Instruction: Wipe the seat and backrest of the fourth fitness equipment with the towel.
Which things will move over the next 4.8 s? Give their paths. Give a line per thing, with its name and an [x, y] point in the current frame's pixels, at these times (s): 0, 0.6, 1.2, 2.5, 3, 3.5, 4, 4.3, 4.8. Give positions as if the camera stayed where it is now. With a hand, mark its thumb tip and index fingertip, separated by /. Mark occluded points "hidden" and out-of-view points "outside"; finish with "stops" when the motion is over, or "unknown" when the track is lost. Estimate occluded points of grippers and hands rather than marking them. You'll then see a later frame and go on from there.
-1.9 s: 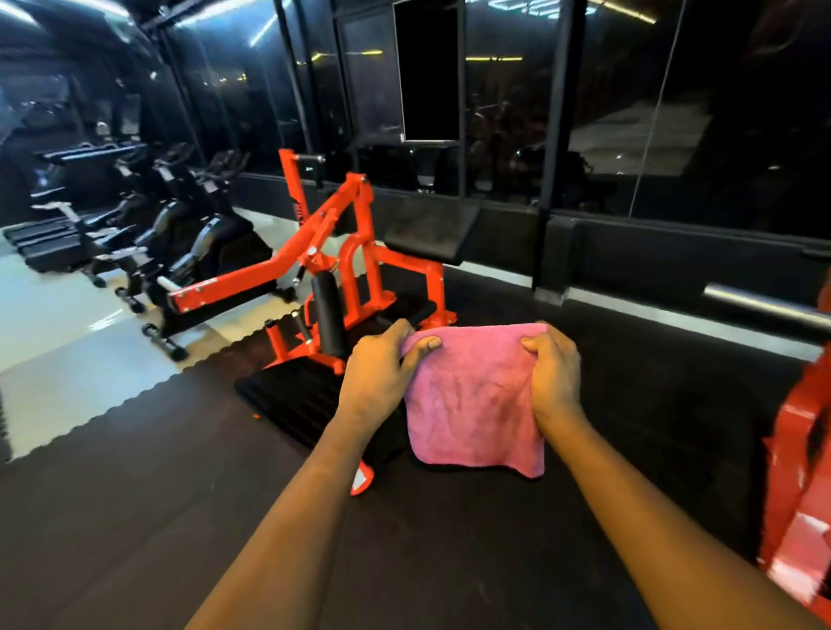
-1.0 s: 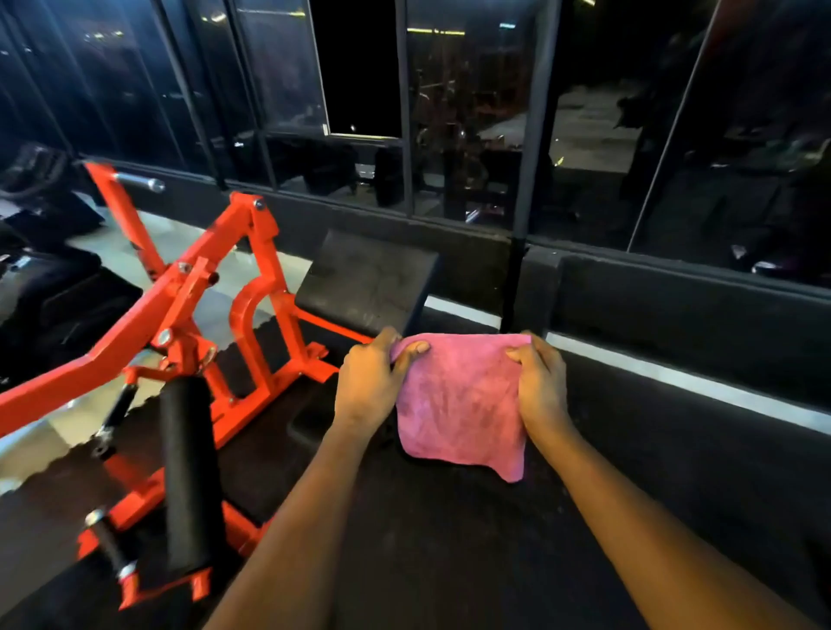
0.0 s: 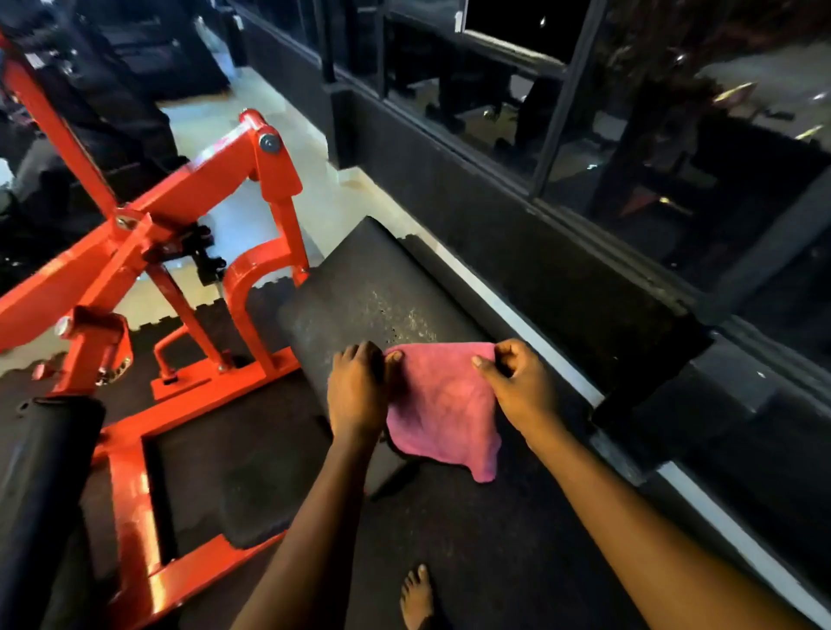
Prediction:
pink towel with black trim: [443, 405] [441, 354] [423, 346] [429, 331] [416, 317] [409, 326] [410, 333] [381, 282] [383, 292]
left hand: [393, 349]/[380, 365] [466, 326]/[429, 307] [442, 307]/[416, 299] [458, 313]/[431, 289] [442, 280]/[419, 262] [431, 287]/[411, 266] [439, 309]/[414, 288] [407, 252]/[384, 234] [409, 264]/[391, 243]
right hand: [475, 358]/[488, 359] [495, 349]/[485, 343] [494, 347]/[482, 334] [489, 344]/[479, 330] [489, 341]/[480, 331] [469, 323]/[463, 313] [458, 311]/[454, 299] [457, 306]/[453, 295] [436, 285]/[433, 278]

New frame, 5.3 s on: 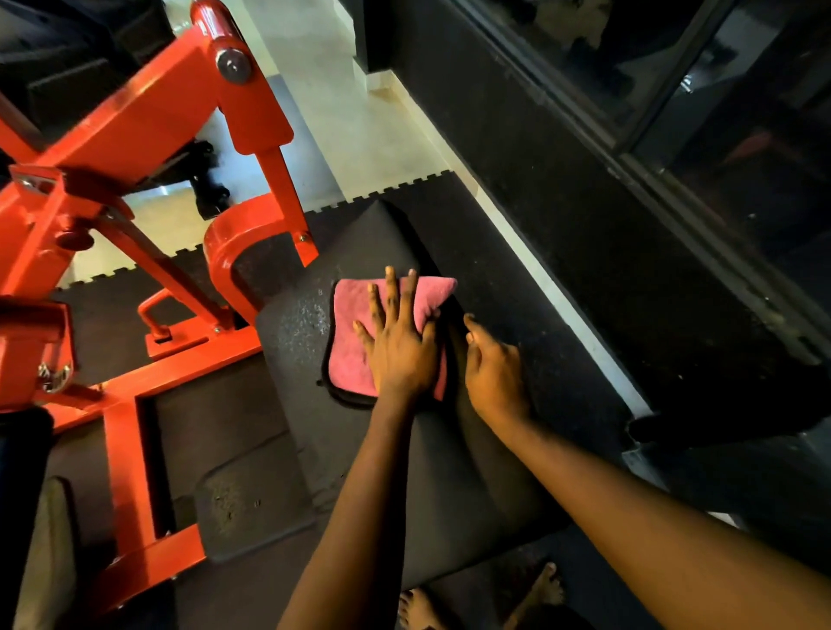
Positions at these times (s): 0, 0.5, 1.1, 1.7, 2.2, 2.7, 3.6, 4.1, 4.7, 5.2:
pink towel with black trim: [386, 338] [375, 295] [352, 244] [354, 255] [310, 302] [356, 246] [331, 355] [360, 333] [348, 264] [335, 359]
left hand: [432, 310]/[408, 271] [417, 266]/[397, 227] [386, 200]/[363, 163] [391, 211]/[361, 174] [330, 255]/[317, 244] [390, 206]/[384, 192] [351, 313]/[355, 293] [406, 292]/[364, 268] [377, 218]/[359, 200] [361, 337]/[340, 305]
right hand: [472, 338]/[469, 319] [473, 335]/[470, 315] [444, 291]/[445, 279] [440, 293]/[439, 268] stops

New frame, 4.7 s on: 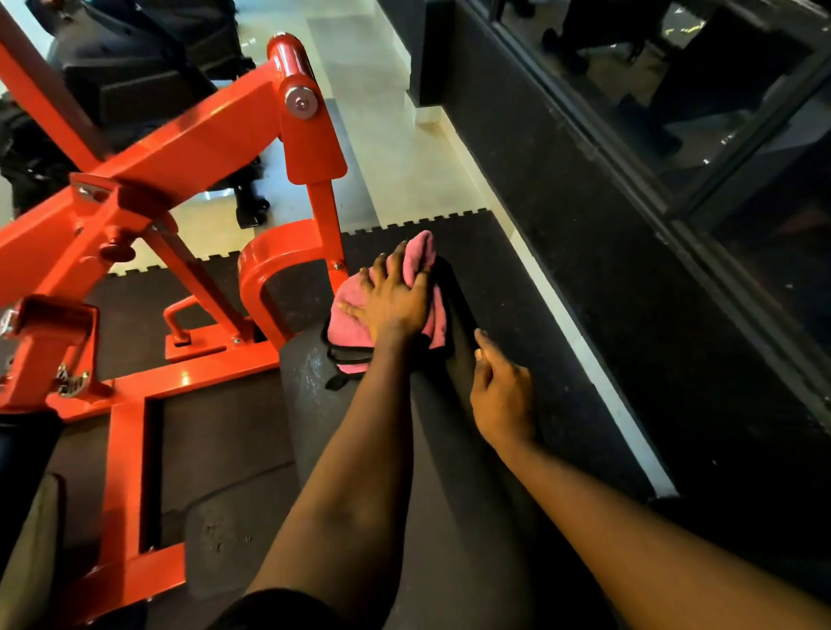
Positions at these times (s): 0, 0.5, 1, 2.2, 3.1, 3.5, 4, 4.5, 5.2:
pink towel with black trim: [386, 312] [359, 413] [452, 508] outside outside outside [382, 613] [315, 571] [303, 499]
left hand: [424, 269]/[406, 247] [390, 394]/[371, 354] [445, 457]/[432, 411] [470, 576]/[408, 559] [360, 619]/[314, 591] outside [434, 564]/[402, 529] [325, 542]/[297, 526] [312, 478]/[296, 467]
right hand: [481, 358]/[480, 331] [480, 355]/[478, 333] [497, 401]/[486, 369] [496, 478]/[504, 421] [483, 497]/[474, 445] [483, 497]/[474, 445] [479, 500]/[467, 445] [463, 480]/[445, 432] [463, 477]/[444, 432]

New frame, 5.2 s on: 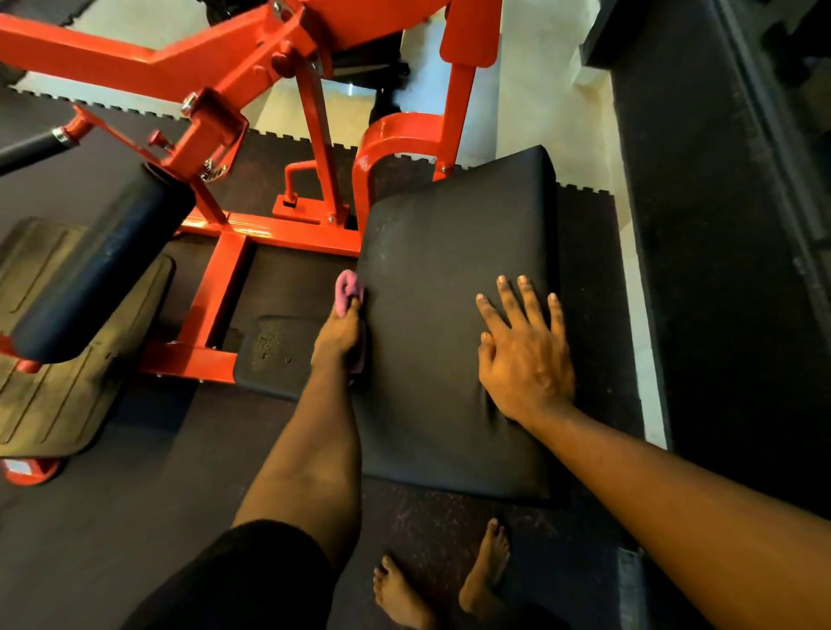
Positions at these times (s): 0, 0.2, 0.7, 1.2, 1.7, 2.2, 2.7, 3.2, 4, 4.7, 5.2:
pink towel with black trim: [348, 316] [337, 371] [391, 307] [371, 273] [356, 309] [393, 213] [371, 225] [430, 193] [371, 256] [491, 336] [556, 457]
left hand: [363, 298]/[352, 294] [347, 363]/[337, 352] [441, 279]/[413, 253] [403, 252]/[391, 224] [386, 289]/[369, 268] [427, 195]/[431, 178] [381, 204]/[379, 188] [464, 176]/[470, 156] [386, 239]/[369, 233] [567, 348]/[576, 311] [475, 448]/[475, 421]
right hand: [489, 332]/[489, 291] [487, 333]/[487, 292] [514, 279]/[512, 248] [485, 237]/[490, 204] [486, 234]/[496, 199] [487, 235]/[494, 200] [486, 235]/[495, 200] [487, 235]/[517, 193] [486, 234]/[515, 192] [604, 289]/[581, 305] [620, 427]/[607, 431]

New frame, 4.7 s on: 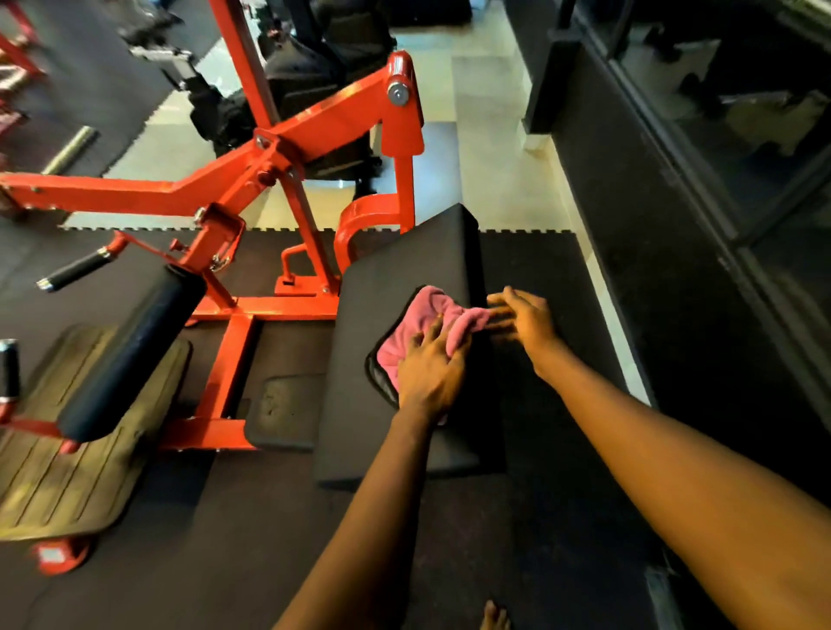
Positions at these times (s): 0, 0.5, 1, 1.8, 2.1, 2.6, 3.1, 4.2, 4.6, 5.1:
pink towel with black trim: [422, 340] [477, 421] [452, 420] [467, 356] [450, 365] [453, 251] [459, 268] [461, 280] [488, 133] [427, 220]
left hand: [472, 337]/[478, 311] [406, 416]/[410, 400] [373, 439]/[385, 415] [374, 387]/[380, 365] [372, 358]/[382, 327] [401, 304]/[400, 290] [404, 301]/[396, 294] [427, 280]/[429, 289] [400, 223]/[400, 228] [402, 256]/[384, 272]
right hand: [501, 294]/[487, 308] [529, 395]/[514, 396] [437, 391]/[500, 374] [467, 323]/[504, 332] [444, 327]/[490, 309] [462, 217]/[474, 215] [466, 234]/[482, 232] [477, 250]/[489, 260] [472, 134]/[472, 127] [421, 220]/[412, 230]

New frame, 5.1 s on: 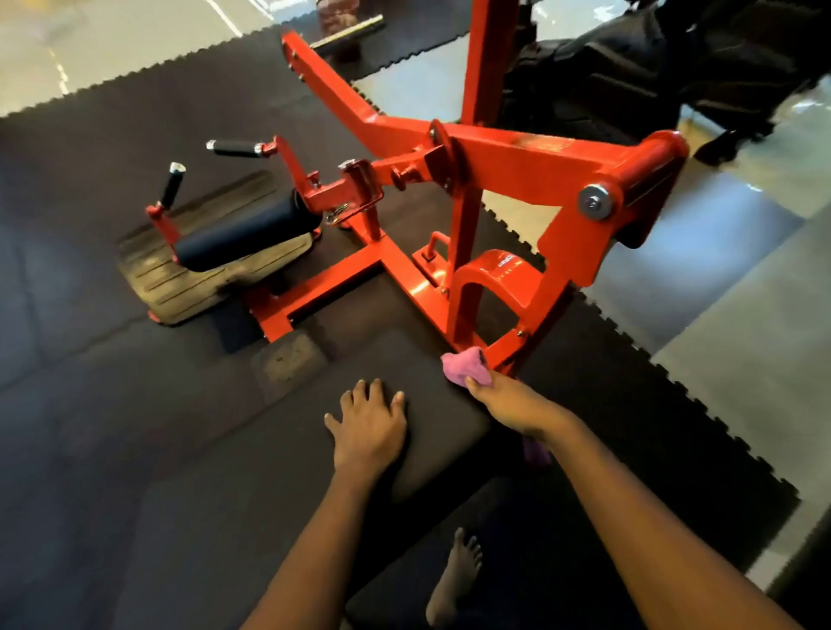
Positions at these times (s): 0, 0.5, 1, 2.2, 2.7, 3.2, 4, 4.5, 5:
pink towel with black trim: [478, 379] [437, 347] [412, 321] outside outside outside [135, 546] [145, 541] [154, 536]
left hand: [398, 393]/[380, 383] [390, 392]/[377, 377] [386, 391]/[373, 375] outside outside outside [133, 542]/[137, 518] unknown
right hand: [463, 376]/[455, 370] [424, 353]/[420, 357] [402, 329]/[403, 338] [3, 598]/[20, 578] [161, 577]/[177, 549] [154, 608]/[167, 574] [154, 568]/[168, 520] [156, 553]/[173, 505] [157, 551]/[172, 510]

